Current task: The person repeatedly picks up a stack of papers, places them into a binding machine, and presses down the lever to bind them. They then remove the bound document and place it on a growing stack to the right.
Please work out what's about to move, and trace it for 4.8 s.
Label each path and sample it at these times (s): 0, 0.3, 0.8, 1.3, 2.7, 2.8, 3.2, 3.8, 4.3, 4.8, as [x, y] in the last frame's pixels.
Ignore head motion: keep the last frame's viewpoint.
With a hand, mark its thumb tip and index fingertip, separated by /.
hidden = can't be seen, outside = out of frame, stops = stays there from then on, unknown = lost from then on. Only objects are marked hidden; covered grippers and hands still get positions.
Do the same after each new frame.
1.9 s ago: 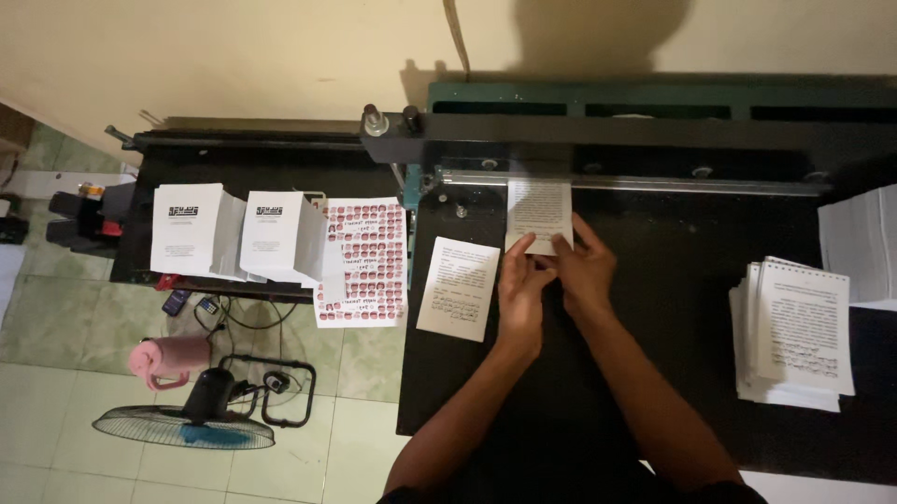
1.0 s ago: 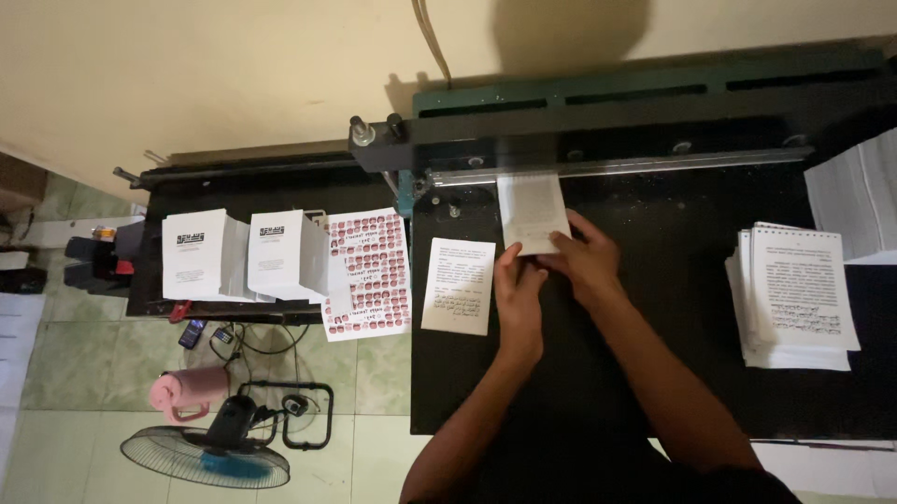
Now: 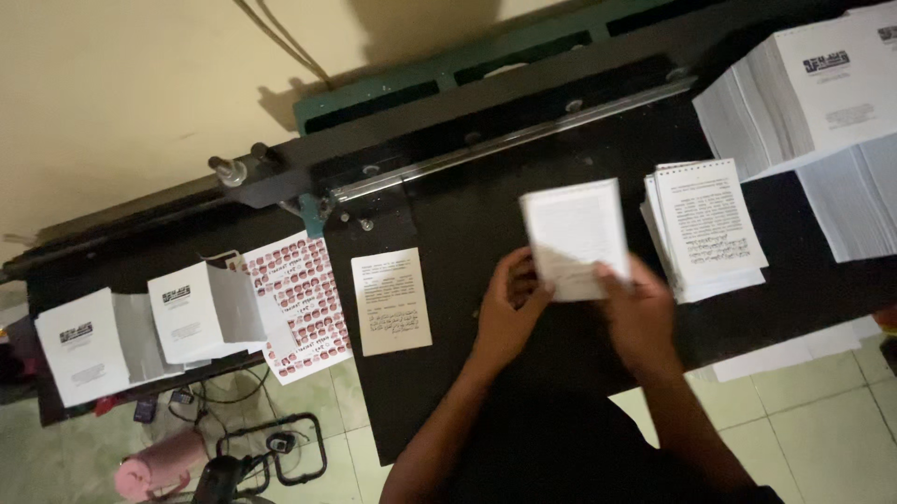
thin bundle of printed pages: [575, 241] [741, 201] [698, 214] stops
thin bundle of printed pages: [391, 301] [391, 301] [391, 301] [380, 300] [393, 298] [394, 298] [390, 294] [395, 295] [396, 295] [442, 288]
left hand: [550, 283]/[529, 254] [544, 292]/[535, 262] [381, 315]/[366, 296] [335, 356]/[333, 336] [369, 308]/[354, 293] [372, 305]/[358, 290] [374, 299]/[356, 283] [378, 294]/[355, 283] [386, 294]/[357, 283] [419, 318]/[376, 286]
right hand: [596, 267]/[609, 249] [706, 255]/[726, 219] [454, 320]/[446, 288] [397, 353]/[381, 331] [404, 298]/[400, 255] [403, 303]/[398, 257] [404, 299]/[401, 259] [402, 298]/[399, 262] [403, 296]/[399, 262] [446, 298]/[453, 249]

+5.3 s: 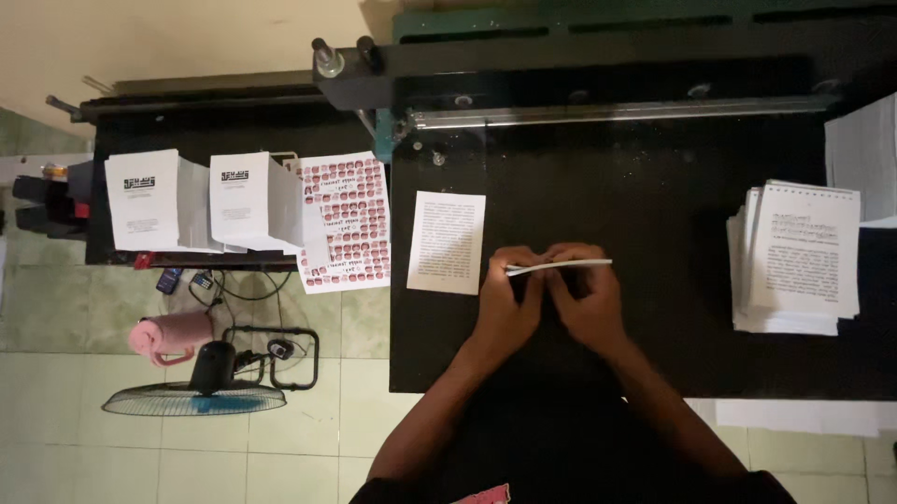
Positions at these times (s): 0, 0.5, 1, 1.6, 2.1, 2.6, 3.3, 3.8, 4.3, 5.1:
thin bundle of printed pages: [558, 266] [550, 257] [547, 196] [523, 155] [523, 159] [522, 155] [525, 174] [648, 270] [821, 251] [809, 247]
left hand: [538, 268]/[531, 265] [530, 265]/[515, 255] [544, 220]/[520, 204] [518, 208]/[488, 195] [537, 206]/[521, 178] [527, 188]/[504, 157] [533, 226]/[502, 207] [653, 297]/[627, 259] [618, 288]/[617, 267] [435, 252]/[412, 228]
right hand: [549, 269]/[555, 261] [555, 272]/[561, 259] [577, 227]/[592, 202] [544, 181]/[558, 157] [542, 171]/[555, 143] [539, 164]/[556, 136] [546, 188]/[563, 159] [668, 299]/[684, 279] [719, 276]/[796, 249] [459, 234]/[467, 232]

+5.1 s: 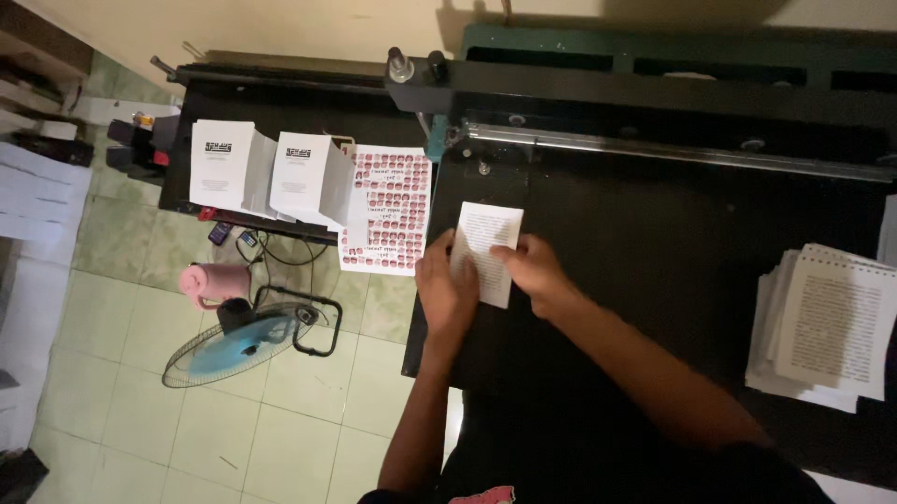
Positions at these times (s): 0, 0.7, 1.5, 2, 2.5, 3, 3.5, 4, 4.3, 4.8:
thin bundle of printed pages: [486, 253] [584, 295] [590, 282] [592, 275] [566, 211] [570, 186] [571, 190] [569, 183] stops
left hand: [467, 260]/[450, 235] [567, 300]/[555, 290] [563, 292]/[563, 283] [558, 292]/[549, 281] [551, 241]/[532, 222] [550, 233]/[549, 220] [554, 225]/[560, 214] [552, 218]/[551, 221] [549, 209]/[568, 199] [559, 199]/[568, 195]
right hand: [492, 247]/[500, 246] [578, 296]/[592, 292] [581, 292]/[588, 287] [596, 293]/[608, 283] [586, 232]/[605, 216] [584, 197]/[603, 183] [587, 193]/[605, 178] stops

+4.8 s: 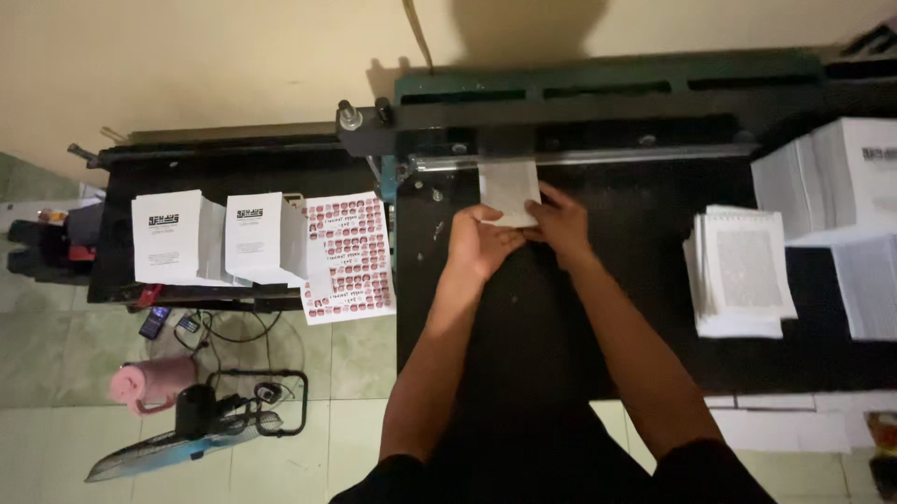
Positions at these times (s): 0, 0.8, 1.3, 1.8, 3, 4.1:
thin bundle of printed pages: [510, 193] [523, 241] [718, 272] [763, 254] hidden hidden
thick stack of punched pages: [739, 273] [739, 273] [739, 273] [739, 273] [702, 288] [600, 272]
left hand: [504, 208]/[510, 207] [499, 263]/[490, 252] [581, 299]/[573, 280] [624, 277]/[619, 265] [718, 288]/[658, 240] [615, 302]/[551, 225]
right hand: [526, 203]/[537, 184] [550, 258]/[562, 235] [709, 304]/[740, 294] [763, 270]/[805, 257] [712, 303]/[727, 277] [595, 312]/[628, 234]

